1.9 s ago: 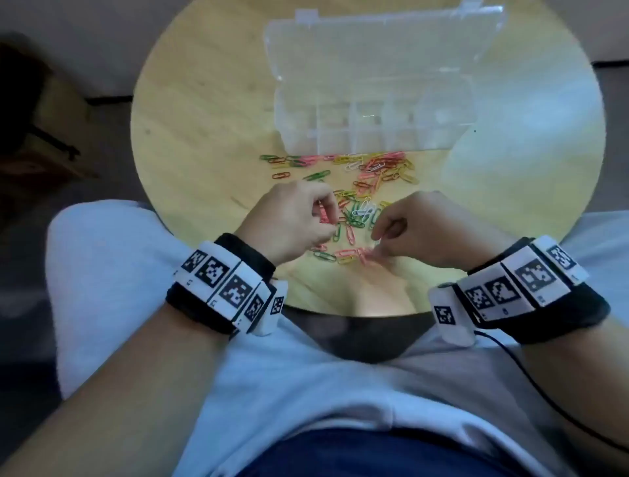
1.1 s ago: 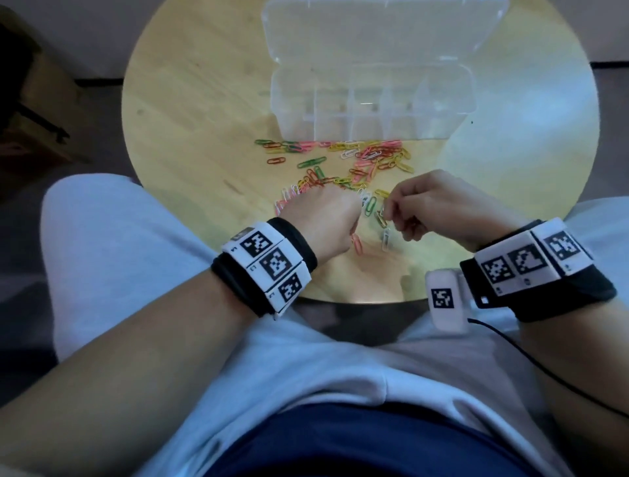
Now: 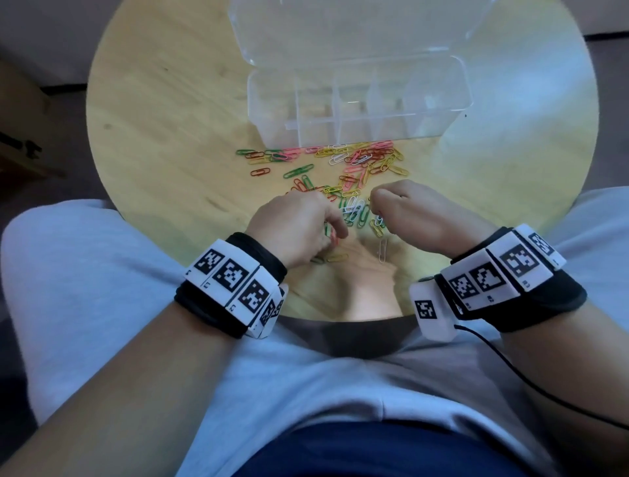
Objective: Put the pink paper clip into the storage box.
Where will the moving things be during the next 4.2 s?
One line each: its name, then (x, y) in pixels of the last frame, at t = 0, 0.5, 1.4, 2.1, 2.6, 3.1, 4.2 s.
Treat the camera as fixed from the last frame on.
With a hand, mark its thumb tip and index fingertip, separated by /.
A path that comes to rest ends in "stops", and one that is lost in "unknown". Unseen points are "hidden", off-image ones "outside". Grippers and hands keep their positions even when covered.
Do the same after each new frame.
left hand: (338, 238)/(349, 231) (334, 243)/(329, 243) (387, 112)/(378, 133) (499, 17)/(486, 45) (480, 51)/(447, 77) (425, 95)/(427, 103) (350, 207)/(364, 199)
right hand: (374, 194)/(385, 217) (369, 202)/(368, 223) (468, 63)/(454, 57) (487, 63)/(483, 62) (511, 40)/(492, 27) (425, 148)/(414, 146) (384, 246)/(385, 244)

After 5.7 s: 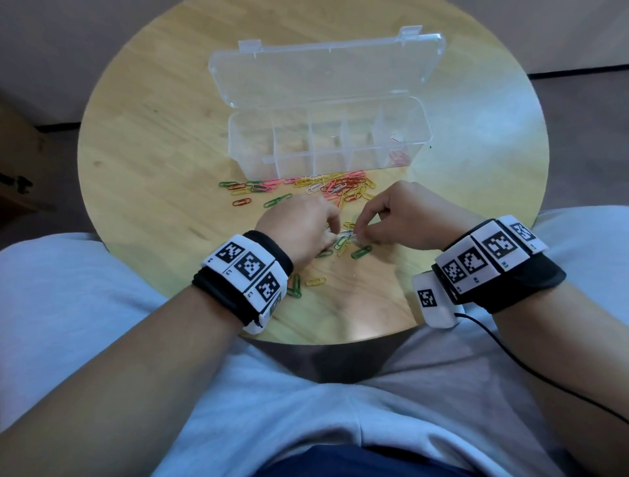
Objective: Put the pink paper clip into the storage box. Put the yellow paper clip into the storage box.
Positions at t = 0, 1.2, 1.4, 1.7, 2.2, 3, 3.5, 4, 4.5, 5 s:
yellow paper clip: hidden (368, 232) (368, 232) (368, 232) (368, 232) (368, 232) (366, 232) (374, 221) (382, 208) (398, 201)
green paper clip: (376, 234) (376, 234) (376, 234) (376, 234) (376, 234) (376, 234) (380, 226) (384, 218) (388, 211) (370, 217)
left hand: (339, 232)/(339, 231) (312, 176)/(300, 197) (312, 147)/(308, 181) (322, 123)/(325, 157) (380, 101)/(368, 118) (355, 198)/(360, 198) (348, 241)/(349, 239) (349, 247)/(358, 240) (308, 217)/(310, 231) (324, 283)/(321, 275)
right hand: (359, 234)/(357, 234) (379, 177)/(375, 193) (402, 125)/(381, 134) (377, 120)/(360, 105) (414, 91)/(397, 82) (369, 214)/(370, 215) (363, 237)/(373, 228) (363, 226)/(379, 220) (374, 199)/(379, 203) (391, 186)/(383, 199)

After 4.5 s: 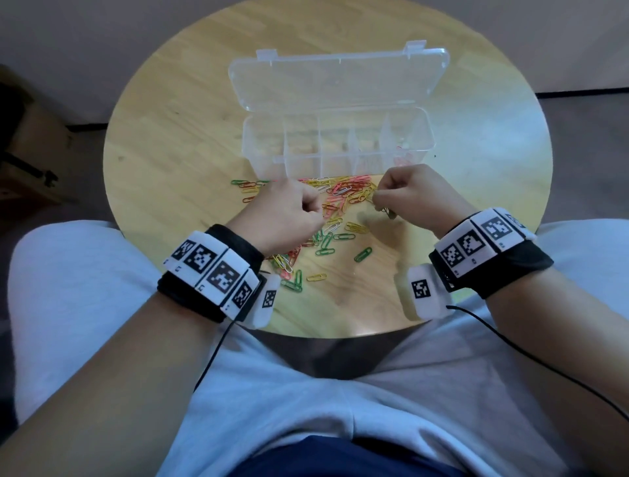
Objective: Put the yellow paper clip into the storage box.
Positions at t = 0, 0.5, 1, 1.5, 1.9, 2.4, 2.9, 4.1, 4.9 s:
yellow paper clip: (383, 209) (399, 202) hidden hidden hidden hidden hidden hidden hidden
green paper clip: (389, 212) (373, 218) (373, 218) (373, 218) (373, 218) (373, 218) (373, 218) (370, 222) hidden
left hand: (312, 213)/(313, 226) (324, 279)/(322, 270) (324, 283)/(315, 282) (327, 251)/(321, 256) (319, 232)/(334, 241) (318, 181)/(335, 186) (280, 118)/(316, 125) (327, 244)/(331, 240) (319, 228)/(313, 239)
right hand: (377, 200)/(381, 204) (393, 189)/(384, 200) (357, 231)/(364, 227) (357, 240)/(365, 232) (359, 234)/(365, 231) (366, 164)/(360, 172) (332, 117)/(321, 118) (371, 225)/(365, 221) (386, 211)/(380, 225)

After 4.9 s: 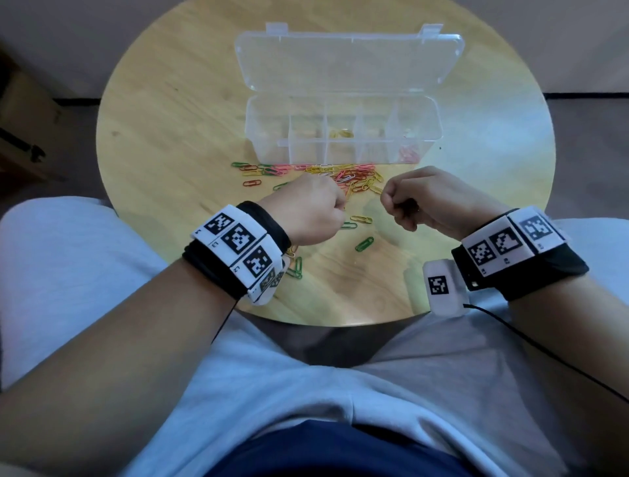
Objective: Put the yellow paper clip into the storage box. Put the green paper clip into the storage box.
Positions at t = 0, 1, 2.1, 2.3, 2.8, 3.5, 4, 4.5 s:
green paper clip: (365, 244) (365, 244) (365, 244) (365, 244) (365, 244) (365, 244) (355, 248) (354, 251)
green paper clip: (348, 225) (362, 228) hidden hidden hidden hidden hidden hidden
left hand: (327, 213)/(321, 224) (340, 224)/(345, 219) (309, 150)/(307, 174) (293, 163)/(283, 169) (276, 147)/(263, 163) (298, 110)/(304, 115) (298, 228)/(306, 225) (313, 248)/(338, 250)
right hand: (397, 199)/(391, 213) (368, 227)/(369, 226) (328, 129)/(327, 141) (310, 99)/(314, 110) (269, 64)/(281, 105) (350, 132)/(344, 136) (346, 243)/(345, 237) (349, 253)/(344, 238)

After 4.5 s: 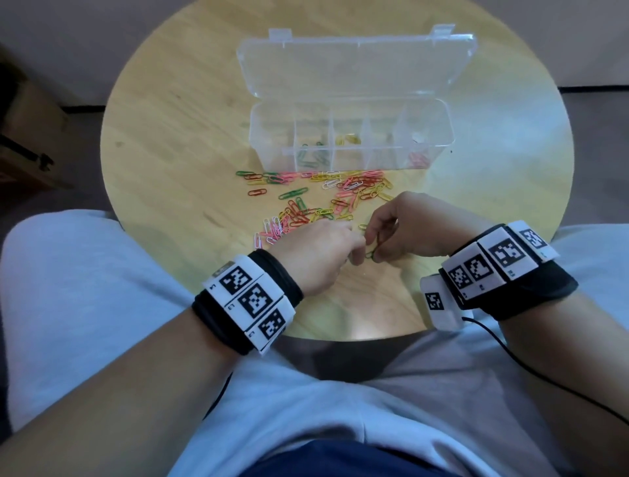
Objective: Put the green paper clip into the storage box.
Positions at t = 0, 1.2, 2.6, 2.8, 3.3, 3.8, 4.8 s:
left hand: (336, 256)/(362, 258) (287, 205)/(312, 216) (335, 256)/(330, 251) (329, 257)/(330, 255) (335, 216)/(322, 231) (333, 165)/(317, 194) (336, 117)/(346, 104)
right hand: (373, 261)/(367, 245) (367, 225)/(367, 220) (354, 248)/(350, 245) (355, 253)/(359, 249) (367, 224)/(378, 237) (348, 158)/(357, 175) (406, 139)/(390, 124)

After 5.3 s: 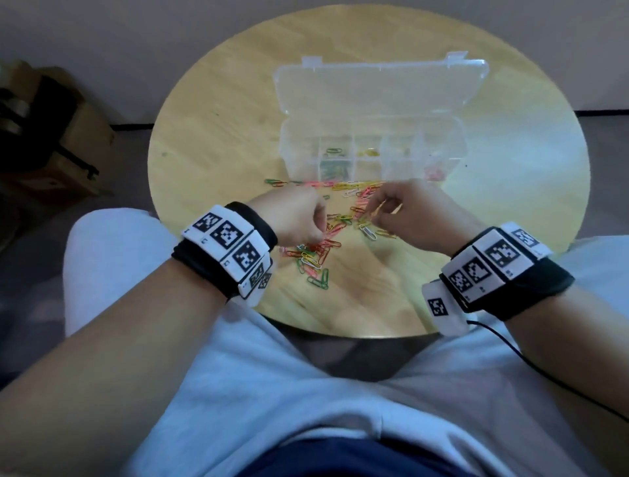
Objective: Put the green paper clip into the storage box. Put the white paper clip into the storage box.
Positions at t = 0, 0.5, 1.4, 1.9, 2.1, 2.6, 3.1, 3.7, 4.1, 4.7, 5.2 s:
yellow paper clip: (385, 234) hidden hidden hidden (391, 207) hidden hidden hidden (410, 215) hidden hidden
white paper clip: (369, 233) (367, 236) (364, 242) (372, 245) (372, 245) (372, 245) (372, 245) (371, 241) (375, 246) stops
left hand: (323, 234)/(323, 233) (337, 230)/(341, 217) (330, 242)/(334, 236) (329, 221)/(335, 219) (332, 215)/(346, 211) (333, 185)/(329, 193) (339, 218)/(340, 209) (348, 211)/(346, 218) (329, 179)/(329, 190) (356, 154)/(350, 181) (381, 119)/(382, 123)
right hand: (375, 216)/(367, 216) (367, 222)/(355, 221) (361, 241)/(366, 239) (387, 199)/(374, 191) (389, 195)/(377, 201) (380, 234)/(384, 231) (381, 239)/(394, 238) (371, 250)/(397, 248) (395, 206)/(401, 204) (382, 105)/(372, 102) (415, 129)/(411, 116)

